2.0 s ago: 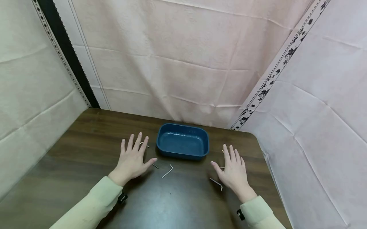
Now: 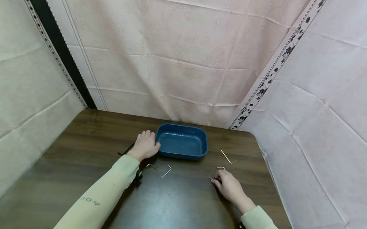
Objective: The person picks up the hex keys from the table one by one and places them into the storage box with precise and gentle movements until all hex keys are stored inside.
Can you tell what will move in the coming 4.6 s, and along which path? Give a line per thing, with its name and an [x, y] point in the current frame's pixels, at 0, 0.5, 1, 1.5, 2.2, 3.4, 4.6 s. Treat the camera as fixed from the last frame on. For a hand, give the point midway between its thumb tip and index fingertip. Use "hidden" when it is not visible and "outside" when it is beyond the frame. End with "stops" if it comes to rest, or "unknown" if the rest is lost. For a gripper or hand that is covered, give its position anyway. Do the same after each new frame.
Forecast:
medium silver hex key: [212, 179] [212, 179] [217, 165] [211, 146] [191, 140] [187, 151] [187, 151]
right hand: [213, 181] [213, 180] [217, 167] [210, 147] [191, 143] [209, 143] [222, 165]

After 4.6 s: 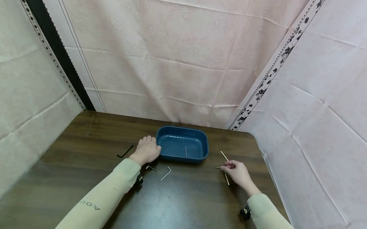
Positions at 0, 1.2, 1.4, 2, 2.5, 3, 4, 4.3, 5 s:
long silver hex key: [226, 176] [225, 178] [226, 178] [222, 166] [209, 151] [199, 146] [191, 150] [184, 152] [184, 152]
right hand: [222, 166] [223, 172] [223, 172] [221, 161] [209, 145] [198, 141] [191, 143] [199, 136] [221, 146]

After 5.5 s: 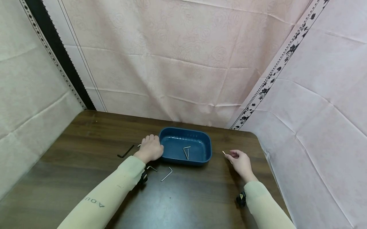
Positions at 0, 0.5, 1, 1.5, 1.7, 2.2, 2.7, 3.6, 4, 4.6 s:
long gold-tinted hex key: [226, 155] [227, 155] [224, 158] [224, 158] [224, 158] [222, 154] [219, 142] [204, 139] [203, 139] [193, 152]
right hand: [227, 153] [227, 156] [225, 162] [225, 162] [225, 162] [221, 156] [217, 146] [203, 141] [202, 141] [210, 138]

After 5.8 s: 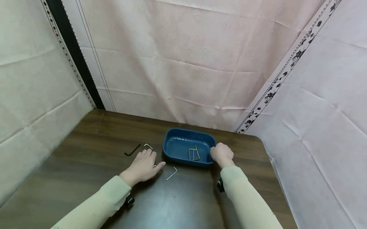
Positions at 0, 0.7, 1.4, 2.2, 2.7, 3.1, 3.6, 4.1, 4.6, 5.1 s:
short silver hex key: [158, 166] [158, 166] [158, 166] [158, 166] [158, 166] [158, 167] [158, 167] [164, 148] [177, 145] [176, 148]
left hand: [159, 161] [158, 162] [159, 160] [160, 161] [155, 166] [153, 165] [151, 166] [161, 153] [170, 146] [172, 148]

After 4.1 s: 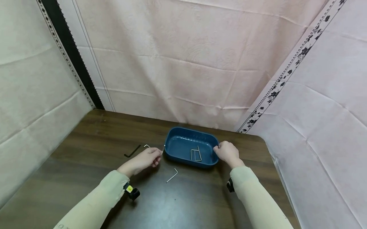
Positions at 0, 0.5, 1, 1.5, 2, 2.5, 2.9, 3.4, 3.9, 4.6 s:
short silver hex key: [163, 149] [177, 146] [177, 149] [176, 152] stops
left hand: [160, 155] [170, 148] [173, 150] [172, 166] [171, 174] [170, 177] [170, 177] [169, 177] [169, 178] [170, 174]

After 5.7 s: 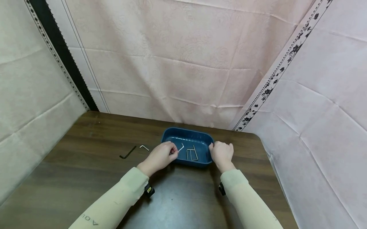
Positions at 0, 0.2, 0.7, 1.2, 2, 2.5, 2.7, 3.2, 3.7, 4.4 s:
thin silver hex key: [180, 149] [180, 150] [179, 151] [180, 151] [178, 151] [176, 147] [174, 154] stops
left hand: [175, 153] [175, 154] [175, 155] [175, 156] [173, 155] [172, 151] [171, 150] [157, 147] [148, 149] [144, 153]

